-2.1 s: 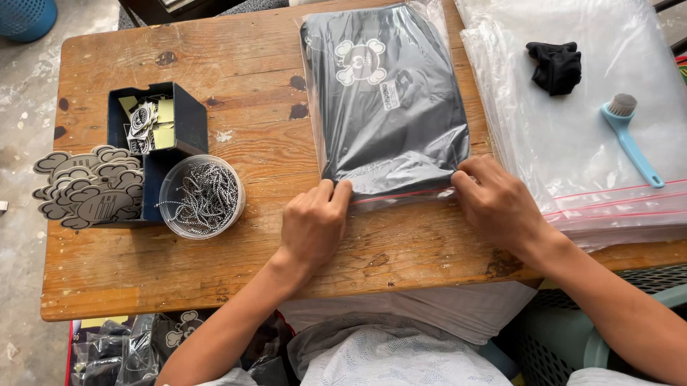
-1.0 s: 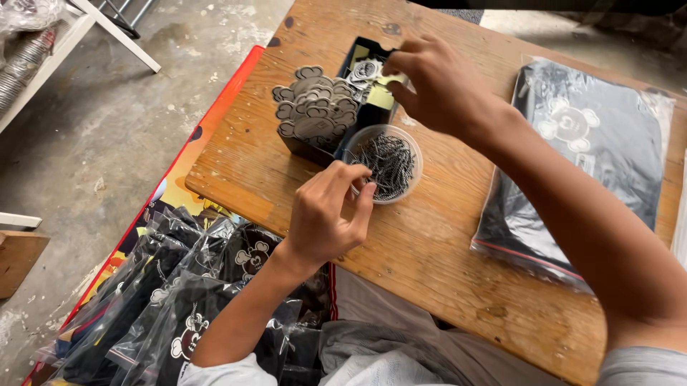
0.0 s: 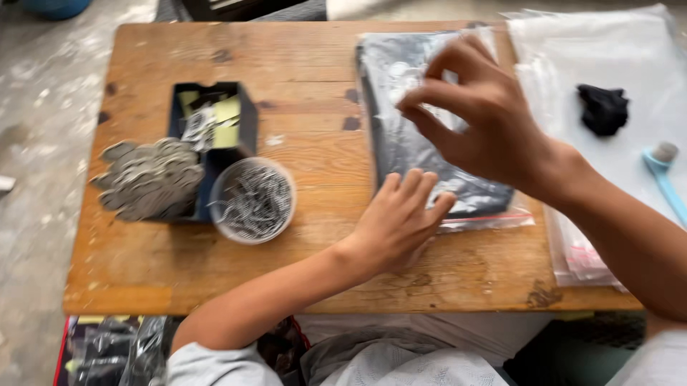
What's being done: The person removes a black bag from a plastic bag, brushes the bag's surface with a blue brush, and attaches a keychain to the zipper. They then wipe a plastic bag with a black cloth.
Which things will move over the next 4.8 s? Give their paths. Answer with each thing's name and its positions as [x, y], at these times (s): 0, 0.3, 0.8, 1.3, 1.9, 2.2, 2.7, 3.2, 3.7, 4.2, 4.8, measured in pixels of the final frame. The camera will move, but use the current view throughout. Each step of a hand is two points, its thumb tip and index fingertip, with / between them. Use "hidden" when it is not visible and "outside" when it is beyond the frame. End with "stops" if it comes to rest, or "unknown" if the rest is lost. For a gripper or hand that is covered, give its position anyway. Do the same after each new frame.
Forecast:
clear zip bag containing a black bag: [440, 129] [452, 112] [457, 118] [455, 117] [457, 116] [457, 116] [468, 121] [469, 121] [460, 120] stops
small white square logo sticker: hidden [457, 227] [440, 141] stops
left hand: [428, 236]/[444, 196] [427, 196]/[432, 196] [429, 216]/[441, 198] [433, 217]/[430, 207] [431, 210]/[421, 207] [434, 212]/[423, 208] [461, 242]/[463, 234] [485, 249]/[498, 201] [478, 252]/[490, 201] stops
right hand: [399, 103]/[405, 105] [484, 257]/[465, 230] [412, 265]/[431, 193] [536, 206]/[539, 212] [536, 208]/[536, 210] [528, 207]/[529, 209] [538, 201]/[539, 209] [538, 199]/[541, 205] [540, 201]/[539, 205] [543, 202]/[536, 208] [533, 204]/[530, 209]

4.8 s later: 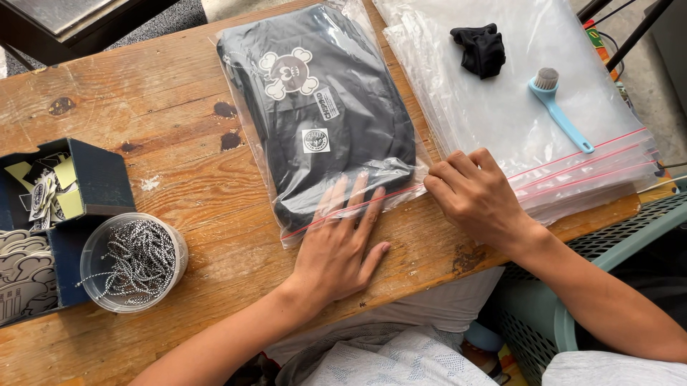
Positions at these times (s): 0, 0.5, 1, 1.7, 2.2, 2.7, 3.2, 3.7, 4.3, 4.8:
left hand: [390, 244]/[387, 188] [390, 244]/[385, 189] [389, 246]/[385, 190] [389, 247]/[383, 190] [387, 244]/[381, 190] [348, 205]/[352, 183] [349, 211]/[348, 193] stops
right hand: [432, 178]/[431, 184] [423, 180]/[425, 188] [420, 182]/[418, 188] [408, 183]/[409, 190] [399, 186]/[405, 190] [400, 186]/[408, 188] [405, 183]/[413, 188] [402, 183]/[407, 186] [405, 184]/[410, 191] [397, 186]/[402, 191]

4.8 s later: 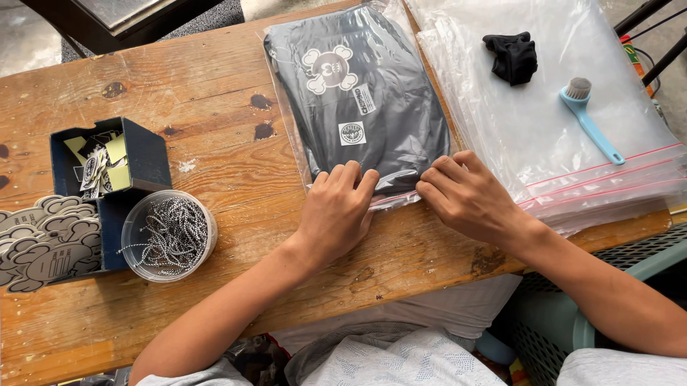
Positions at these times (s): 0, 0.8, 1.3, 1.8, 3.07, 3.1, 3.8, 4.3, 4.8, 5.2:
right hand: [422, 184]/[426, 190] [409, 187]/[417, 190] [404, 188]/[416, 193] [403, 190]/[413, 192] [414, 185]/[411, 187] [414, 185]/[412, 187] [404, 190]/[414, 191] [407, 188]/[412, 192] [398, 190]/[409, 192] [396, 191]/[407, 194]

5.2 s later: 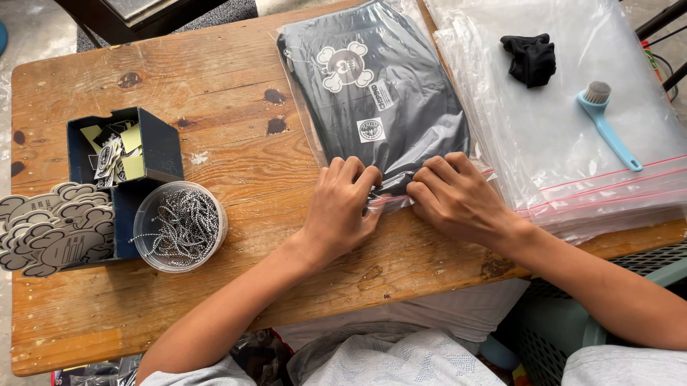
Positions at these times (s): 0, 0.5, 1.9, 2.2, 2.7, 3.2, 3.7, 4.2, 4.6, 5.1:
left hand: [380, 200]/[374, 188] [381, 199]/[375, 187] [372, 202]/[371, 184] [372, 202]/[362, 183] [363, 206]/[364, 184] [366, 205]/[363, 184] [361, 213]/[363, 186] stops
right hand: [408, 190]/[419, 194] [405, 189]/[414, 195] [389, 189]/[400, 195] [393, 190]/[404, 197] [386, 190]/[399, 198] [384, 190]/[391, 200] [385, 190]/[391, 199] [385, 195]/[390, 201] [380, 196]/[391, 200] [377, 197]/[387, 203]

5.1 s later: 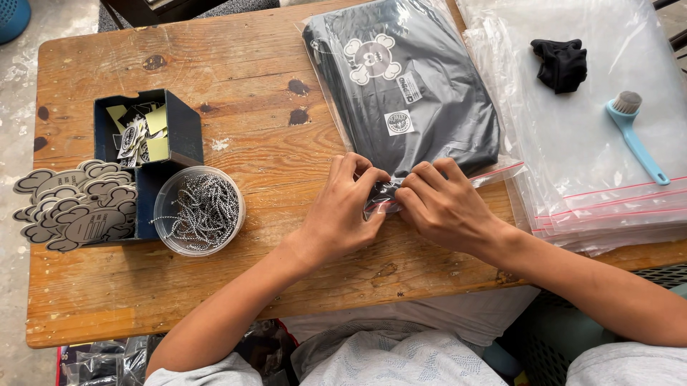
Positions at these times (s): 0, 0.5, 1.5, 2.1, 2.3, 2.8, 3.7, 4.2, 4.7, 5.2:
clear zip bag containing a black bag: [404, 98] [404, 96] [405, 100] [386, 126] [388, 130] [477, 153] [436, 176] stops
small white square logo sticker: [399, 122] [399, 122] [399, 122] [369, 149] [370, 150] [415, 140] hidden hidden hidden hidden
left hand: [381, 208]/[385, 182] [375, 204]/[381, 179] [365, 238]/[389, 185] [412, 232]/[414, 184] [410, 235]/[405, 206] [440, 212]/[447, 149] [431, 161]/[443, 123] [417, 165]/[428, 114] [410, 168]/[422, 120] [444, 133]/[466, 102]
right hand: [399, 193]/[408, 200] [402, 194]/[408, 202] [394, 198]/[400, 206] [394, 68]/[406, 43] [387, 30]/[383, 20] [562, 73]/[584, 70] [410, 204]/[438, 128] [396, 216]/[426, 140] [393, 218]/[417, 147] [394, 220]/[413, 156]

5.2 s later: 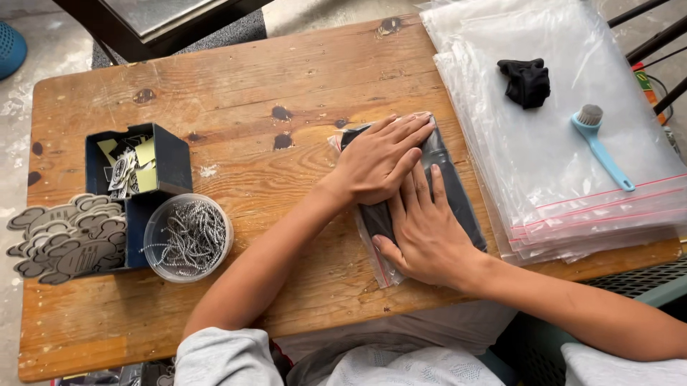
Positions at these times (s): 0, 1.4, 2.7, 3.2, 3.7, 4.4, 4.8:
clear zip bag containing a black bag: [408, 197] [408, 194] [407, 196] [409, 199] [412, 201] [411, 204] [468, 196]
left hand: [417, 154]/[436, 124] [395, 227]/[395, 214] [395, 229]/[394, 218] [395, 230]/[394, 219] [397, 232]/[397, 219] [345, 194]/[338, 174] [385, 201]/[357, 187]
right hand: [375, 238]/[389, 177] [334, 138]/[341, 135] [337, 149]/[348, 145] [346, 150]/[357, 144] [347, 157]/[355, 154] [332, 133]/[367, 95] [502, 128]/[511, 116]

